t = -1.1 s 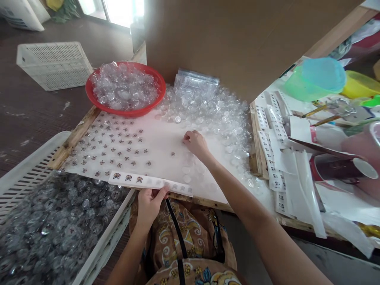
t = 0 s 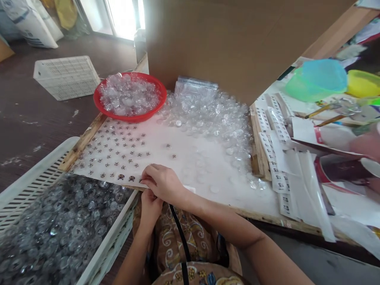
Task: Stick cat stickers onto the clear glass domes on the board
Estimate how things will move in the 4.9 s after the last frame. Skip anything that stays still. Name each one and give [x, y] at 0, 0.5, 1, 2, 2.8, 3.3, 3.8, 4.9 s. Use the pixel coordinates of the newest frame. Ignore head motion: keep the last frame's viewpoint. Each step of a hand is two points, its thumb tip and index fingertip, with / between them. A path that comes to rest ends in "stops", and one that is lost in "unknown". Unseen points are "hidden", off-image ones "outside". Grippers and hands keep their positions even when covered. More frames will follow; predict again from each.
cat sticker: [141, 180] [194, 144] [191, 147] [179, 149] stops
cat sticker: [132, 179] [131, 177] [132, 177] [140, 174] [185, 162] [176, 162] stops
cat sticker: [121, 177] [121, 174] [121, 174] [121, 175] [119, 177] [120, 178] [126, 175] [185, 158]
left hand: [164, 192]/[162, 197] [169, 187]/[168, 188] [169, 187]/[167, 188] [166, 189]/[164, 185] [169, 188]/[168, 185] [168, 190]/[165, 193] [163, 182]/[163, 185] [169, 187]/[168, 188]
right hand: [142, 182]/[142, 183] [196, 143]/[198, 145] [193, 148]/[192, 148] [142, 169]/[145, 171] [188, 162]/[186, 163] [128, 173]/[129, 169] [129, 168]/[130, 170] [187, 157]/[185, 150]

